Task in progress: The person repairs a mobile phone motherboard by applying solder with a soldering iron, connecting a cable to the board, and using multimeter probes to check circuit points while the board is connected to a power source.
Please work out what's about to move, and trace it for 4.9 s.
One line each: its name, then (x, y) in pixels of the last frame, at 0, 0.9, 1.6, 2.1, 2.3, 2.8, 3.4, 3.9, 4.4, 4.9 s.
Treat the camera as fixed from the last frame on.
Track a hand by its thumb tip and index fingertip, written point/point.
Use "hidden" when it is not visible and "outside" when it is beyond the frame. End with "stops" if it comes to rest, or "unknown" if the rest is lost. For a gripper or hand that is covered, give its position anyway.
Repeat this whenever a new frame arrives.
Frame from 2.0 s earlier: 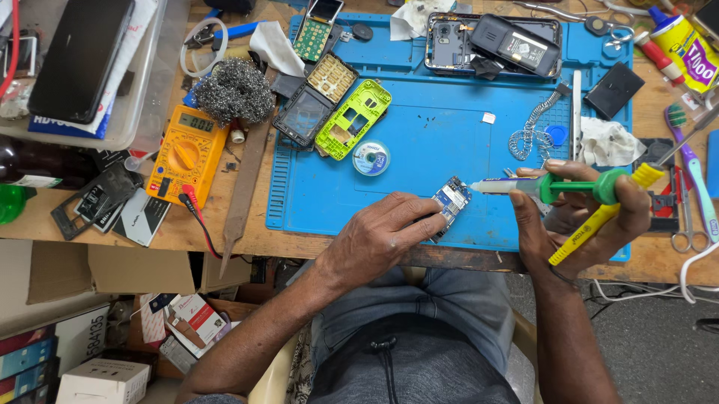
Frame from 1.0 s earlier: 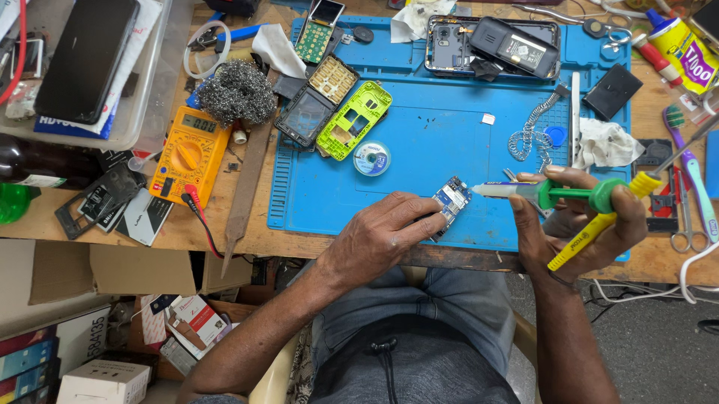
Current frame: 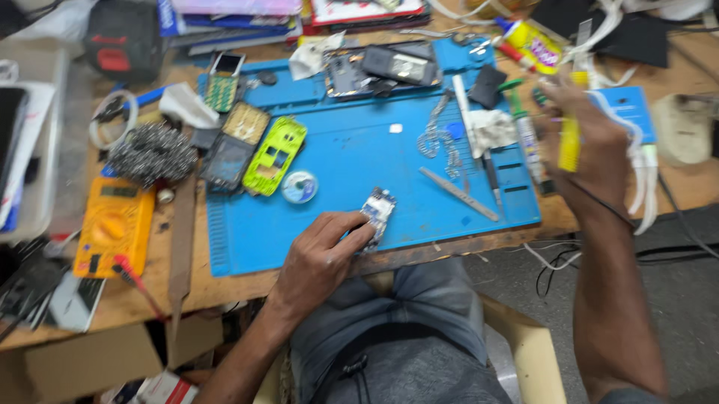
phone circuit board: (374, 218) (373, 221) (372, 222) (371, 222) (372, 222) (370, 221) (370, 234) stops
yellow soldering iron: (573, 118) (502, 208) (540, 252) (539, 252) (538, 252) (545, 249) (453, 226) (447, 223) stops
left hand: (353, 245)/(369, 227) (358, 251)/(369, 230) (358, 251)/(369, 230) (358, 252)/(369, 232) (358, 251)/(369, 232) (358, 251)/(369, 232) (361, 258)/(373, 231) stops
right hand: (538, 122)/(544, 92) (474, 210)/(476, 195) (515, 230)/(523, 224) (515, 230)/(521, 225) (514, 230)/(521, 225) (516, 227)/(520, 225) (421, 214)/(423, 207) (416, 215)/(418, 206) stops

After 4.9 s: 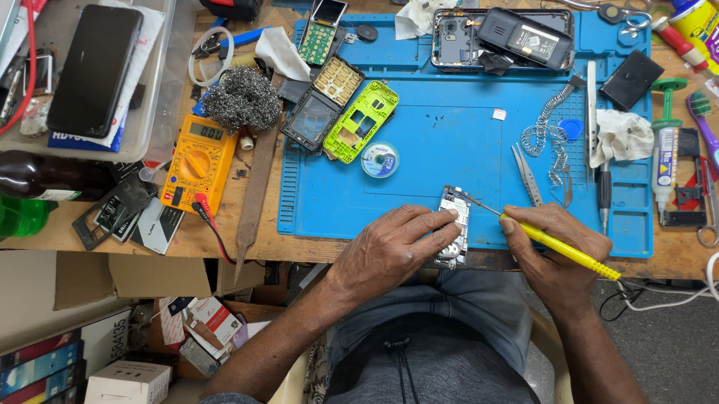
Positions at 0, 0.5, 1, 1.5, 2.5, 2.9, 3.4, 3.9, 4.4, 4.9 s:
yellow soldering iron: (540, 237) (540, 235) (557, 235) (553, 223) stops
right hand: (506, 218)/(509, 209) (506, 218)/(510, 207) (522, 215)/(524, 211) (515, 204)/(517, 207) stops

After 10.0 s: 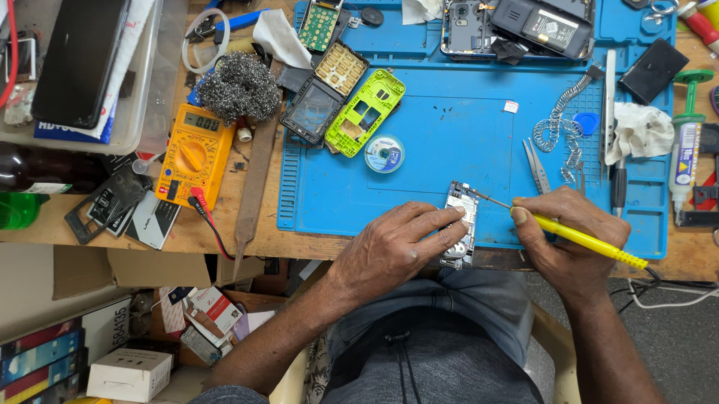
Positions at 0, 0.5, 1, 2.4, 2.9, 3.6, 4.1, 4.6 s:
yellow soldering iron: (557, 228) (557, 230) (560, 229) (554, 235) (554, 234) (558, 234) (556, 233) (574, 231)
right hand: (516, 206)/(521, 207) (519, 206)/(525, 209) (520, 207)/(525, 208) (515, 210)/(521, 211) (513, 210)/(521, 210) (519, 209)/(525, 212) (517, 208)/(523, 210) (530, 204)/(533, 209)

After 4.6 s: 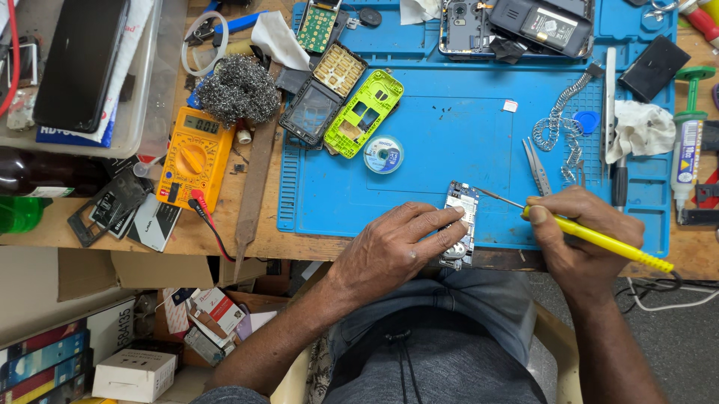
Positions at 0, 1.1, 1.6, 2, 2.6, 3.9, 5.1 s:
phone circuit board: (460, 224) (459, 225) (459, 225) (459, 225) (456, 222) (367, 188) (489, 212)
yellow soldering iron: (577, 229) (554, 230) (565, 231) (559, 230) (590, 231) outside outside
left hand: (436, 247)/(465, 225) (439, 250)/(463, 227) (437, 250)/(464, 226) (439, 250)/(464, 227) (439, 247)/(461, 230) (336, 204)/(353, 191) (454, 230)/(465, 208)
right hand: (532, 203)/(535, 207) (514, 208)/(519, 207) (523, 206)/(532, 211) (519, 207)/(527, 208) (555, 204)/(557, 205) outside outside

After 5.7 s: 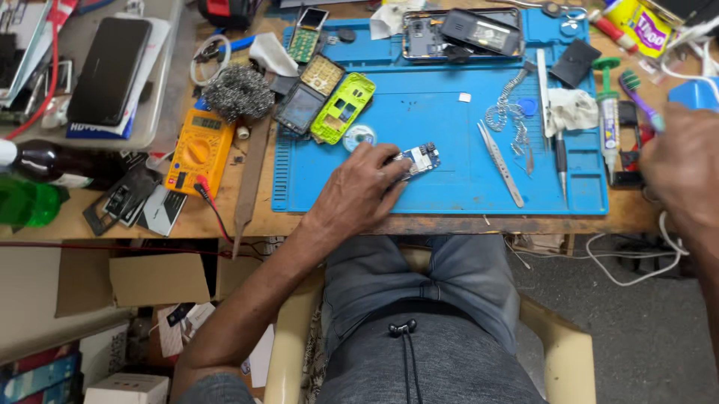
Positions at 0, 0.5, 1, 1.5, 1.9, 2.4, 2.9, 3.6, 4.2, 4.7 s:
phone circuit board: (407, 165) (385, 160) (374, 157) (379, 161) (426, 157) (531, 211) stops
purple and teal toothbrush: (652, 116) (458, 177) (443, 178) (463, 180) (547, 147) (628, 201) stops
left hand: (401, 186)/(407, 162) (399, 183)/(401, 162) (396, 183)/(399, 160) (395, 185)/(401, 161) (395, 179)/(406, 151) (439, 273)/(463, 243) (455, 313)/(477, 281) (449, 314)/(470, 283) (444, 311)/(465, 281) (485, 336)/(513, 311)
right hand: (669, 140)/(662, 133) (484, 206)/(458, 168) (484, 211)/(449, 178) (508, 215)/(472, 178) (564, 202)/(576, 175) (663, 305)/(659, 298) (615, 260)/(642, 253) (629, 258)/(652, 259) (605, 249)/(607, 249) (589, 314)/(587, 302)

